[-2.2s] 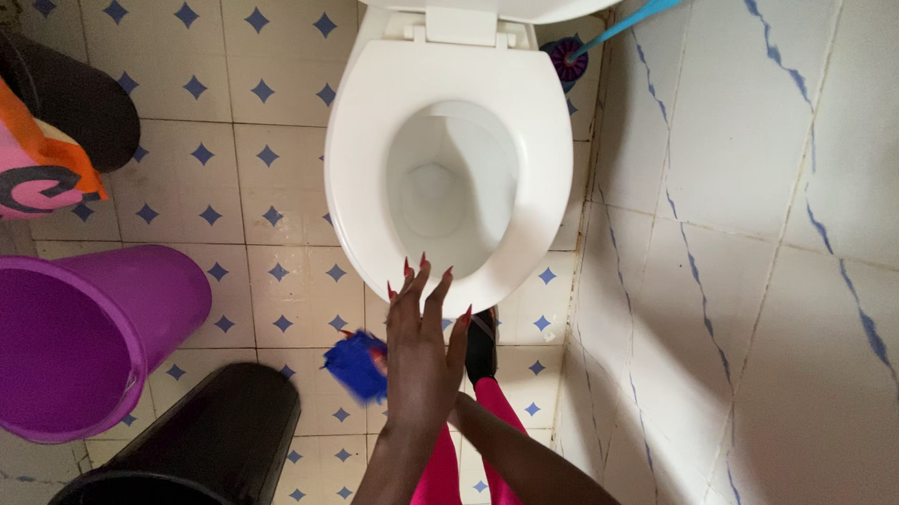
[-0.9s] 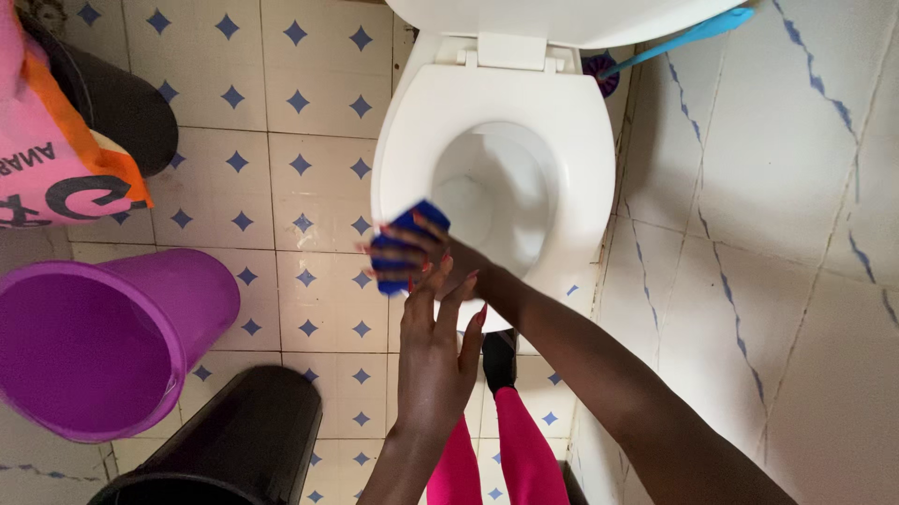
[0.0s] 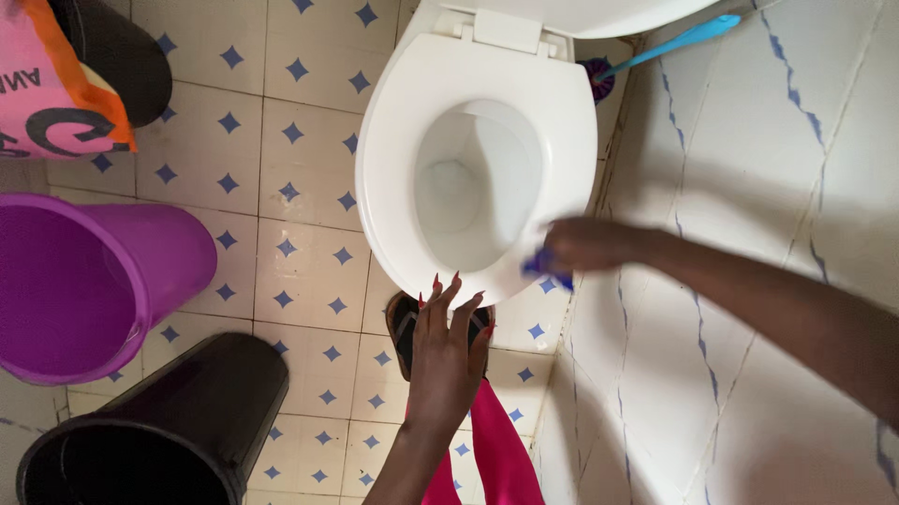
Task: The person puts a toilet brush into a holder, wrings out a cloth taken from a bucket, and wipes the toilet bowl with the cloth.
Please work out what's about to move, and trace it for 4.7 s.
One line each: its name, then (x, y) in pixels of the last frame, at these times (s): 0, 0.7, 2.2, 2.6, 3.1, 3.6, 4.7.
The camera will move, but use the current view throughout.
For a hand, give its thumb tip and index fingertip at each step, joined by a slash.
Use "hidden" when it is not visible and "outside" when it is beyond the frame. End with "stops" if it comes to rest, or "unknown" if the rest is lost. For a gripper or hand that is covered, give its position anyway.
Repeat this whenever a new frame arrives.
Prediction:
blue cloth: (546, 265) (548, 122) (494, 308) (565, 105) (404, 115) (392, 254) (513, 158)
left hand: (487, 331)/(478, 299) (495, 322)/(485, 290) (447, 328)/(440, 302) (438, 328)/(431, 301) (441, 324)/(433, 298) (444, 329)/(438, 303) (470, 342)/(462, 318)
right hand: (537, 270)/(576, 276) (577, 115)/(519, 114) (525, 288)/(526, 275) (524, 107)/(555, 62) (370, 159)/(359, 109) (388, 315)/(357, 281) (517, 174)/(505, 149)

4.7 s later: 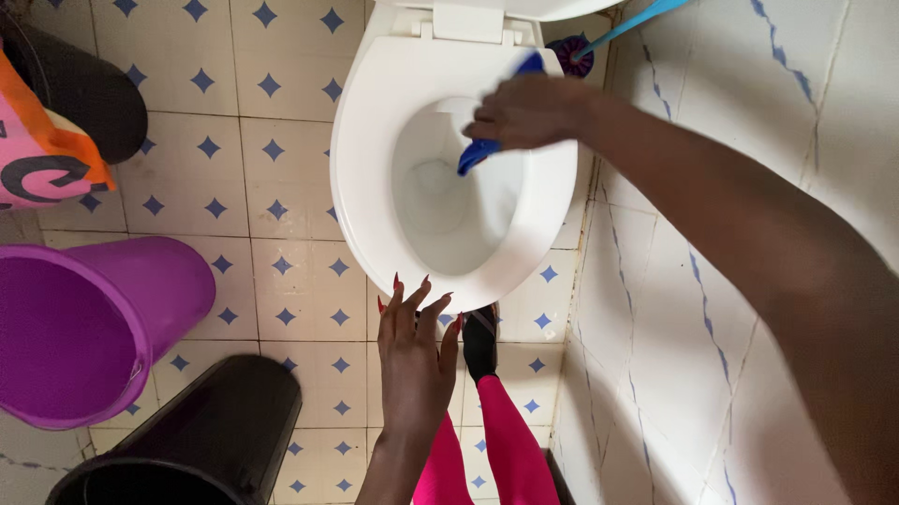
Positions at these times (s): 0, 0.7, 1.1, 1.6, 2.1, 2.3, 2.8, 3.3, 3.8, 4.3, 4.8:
blue cloth: (485, 143) (515, 251) (480, 290) (432, 285) (465, 183) (466, 129) (395, 164) (439, 283) (496, 253) (425, 84) (509, 213)
left hand: (453, 326)/(444, 304) (460, 330)/(454, 306) (446, 337)/(440, 312) (445, 331)/(440, 305) (448, 329)/(450, 308) (444, 328)/(447, 308) (444, 338)/(448, 328) (452, 337)/(456, 323) (457, 349)/(461, 329) stops
right hand: (490, 158)/(477, 134) (480, 289)/(469, 247) (445, 318)/(449, 273) (383, 317)/(402, 269) (496, 178)/(481, 169) (495, 80)/(473, 87) (381, 198)/(416, 160) (455, 311)/(437, 266) (511, 251)/(496, 248) (475, 123)/(479, 118) (527, 219)/(504, 210)

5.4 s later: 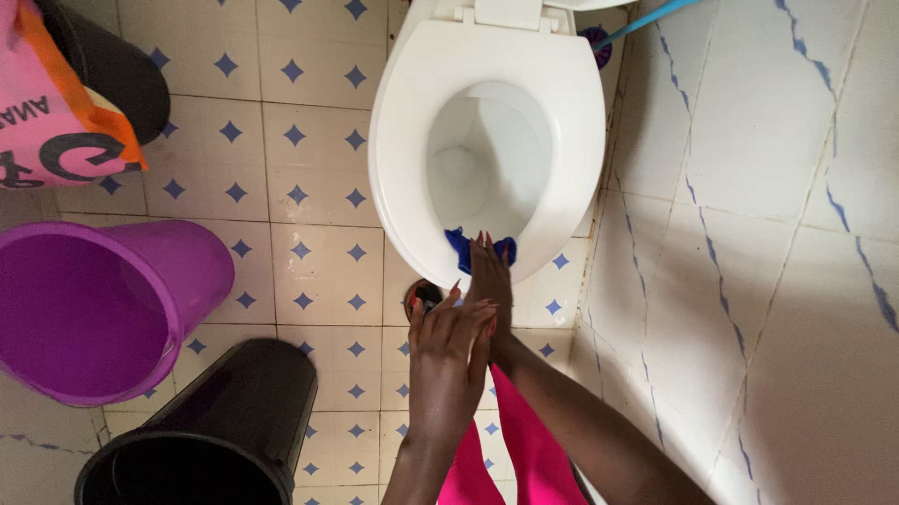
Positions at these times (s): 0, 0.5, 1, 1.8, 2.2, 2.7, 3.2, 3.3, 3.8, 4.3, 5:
blue cloth: (478, 250) (476, 180) (522, 82) (476, 330) (469, 295) (456, 222) (373, 112) (395, 43) (392, 108) (419, 268) (389, 81)
left hand: (482, 328)/(489, 309) (485, 332)/(492, 315) (491, 338)/(496, 321) (478, 330)/(479, 307) (466, 333)/(459, 301) (466, 262)/(448, 226) (371, 117)/(365, 90) (376, 78)/(388, 34) (398, 155)/(422, 107) (429, 307)/(450, 263) (369, 118)/(366, 89)
right hand: (459, 275)/(475, 241) (497, 198)/(486, 160) (555, 109)/(500, 95) (459, 371)/(445, 343) (442, 387)/(439, 368) (521, 275)/(482, 247) (553, 296)/(530, 279) (554, 300)/(534, 283) (523, 323)/(501, 304) (536, 320)/(510, 306) (587, 329)/(565, 304)

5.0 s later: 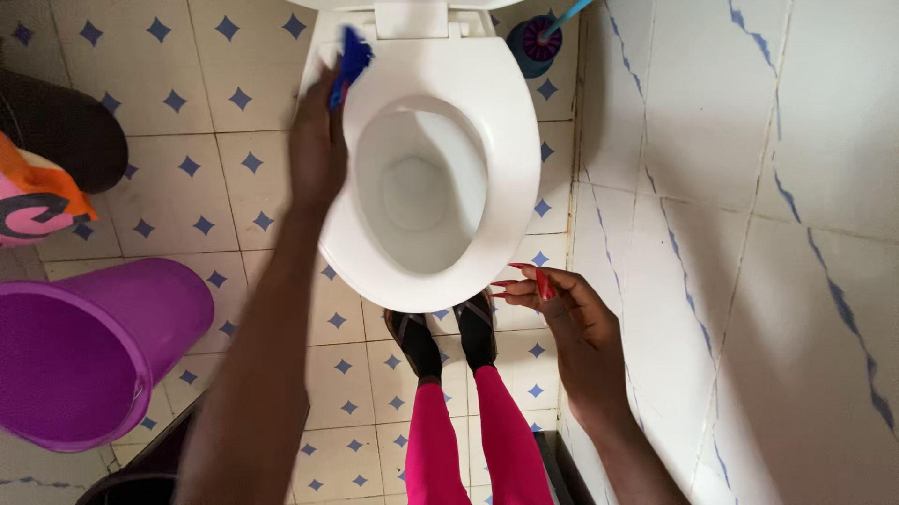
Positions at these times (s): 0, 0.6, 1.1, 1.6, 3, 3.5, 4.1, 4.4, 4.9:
blue cloth: (351, 63) (359, 227) (450, 257) (327, 61) (401, 53) (363, 158) (461, 256) (389, 156) (335, 135)
left hand: (334, 101)/(330, 73) (382, 243)/(385, 208) (465, 265)/(465, 236) (340, 85)/(356, 48) (375, 92)/(379, 62) (363, 179)/(388, 153) (454, 269)/(459, 245) (384, 181)/(381, 160) (350, 161)/(357, 120)
right hand: (547, 293)/(527, 272) (531, 295)/(509, 281) (520, 303)/(497, 290) (524, 300)/(503, 282) (516, 297)/(494, 280) (511, 297)/(488, 279) (504, 296)/(483, 281) (508, 288)/(487, 272) (517, 274)/(496, 253)

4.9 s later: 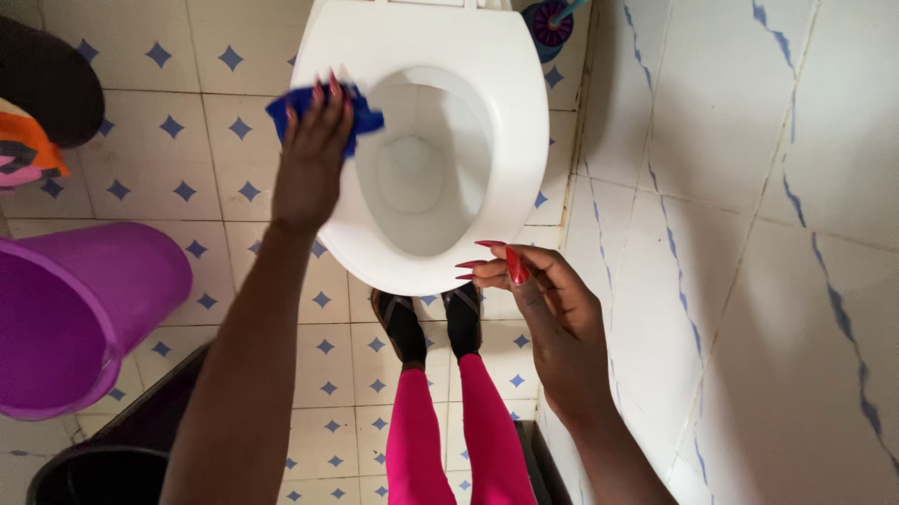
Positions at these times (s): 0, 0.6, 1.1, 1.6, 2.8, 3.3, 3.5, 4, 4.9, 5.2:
blue cloth: (323, 116) (399, 258) (292, 38) (297, 125) (311, 71) (343, 221) (384, 257) (373, 118) (365, 258) (429, 282)
left hand: (338, 145)/(348, 102) (426, 271)/(431, 241) (294, 95)/(285, 56) (318, 151)/(330, 114) (303, 91)/(324, 57) (366, 247)/(385, 218) (406, 279)/(419, 248) (358, 148)/(362, 118) (375, 287)/(393, 248) (446, 301)/(455, 267)
right hand: (519, 273)/(496, 250) (472, 219)/(448, 189) (492, 207)/(462, 177) (531, 194)/(499, 167) (496, 222)/(469, 196) (486, 233)/(462, 211) (471, 241)/(446, 217) (467, 233)/(443, 209) (477, 234)/(455, 214) (468, 240)/(446, 217)

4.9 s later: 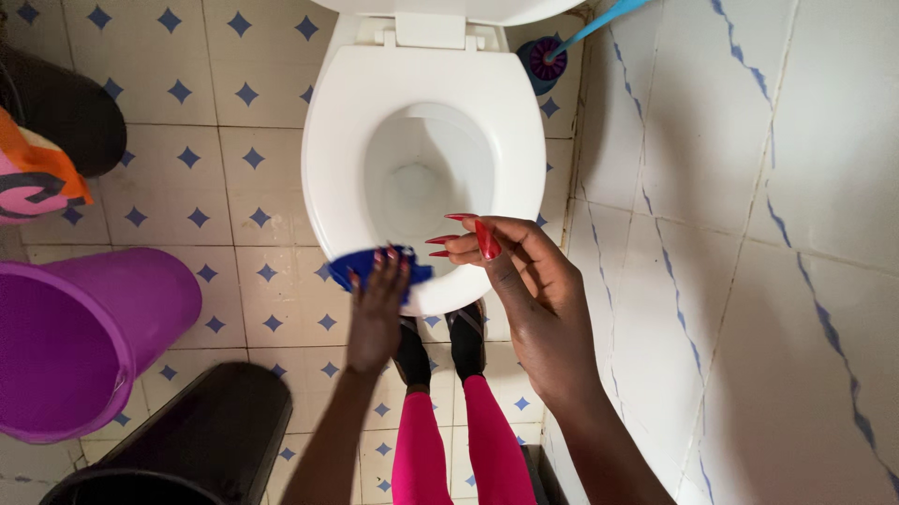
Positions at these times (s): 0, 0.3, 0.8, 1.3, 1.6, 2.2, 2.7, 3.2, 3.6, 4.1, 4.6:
blue cloth: (377, 269) (439, 293) (316, 100) (335, 214) (394, 280) (378, 114) (339, 215) (434, 280) (366, 93) (355, 226) (465, 292)
left hand: (386, 297)/(404, 259) (455, 312)/(464, 278) (334, 132)/(344, 87) (365, 241)/(374, 204) (410, 305)/(425, 267) (360, 156)/(363, 124) (374, 235)/(381, 203) (456, 287)/(454, 257) (353, 133)/(356, 94) (367, 250)/(374, 214) (464, 309)/(474, 276)
right hand: (488, 247)/(467, 227) (480, 252)/(458, 230) (505, 247)/(483, 225) (504, 258)/(480, 237) (507, 257)/(484, 236) (512, 259)/(488, 238) (516, 259)/(490, 238) (525, 259)/(501, 236) (526, 262)/(500, 240) (519, 265)/(494, 244) (520, 248)/(498, 222)

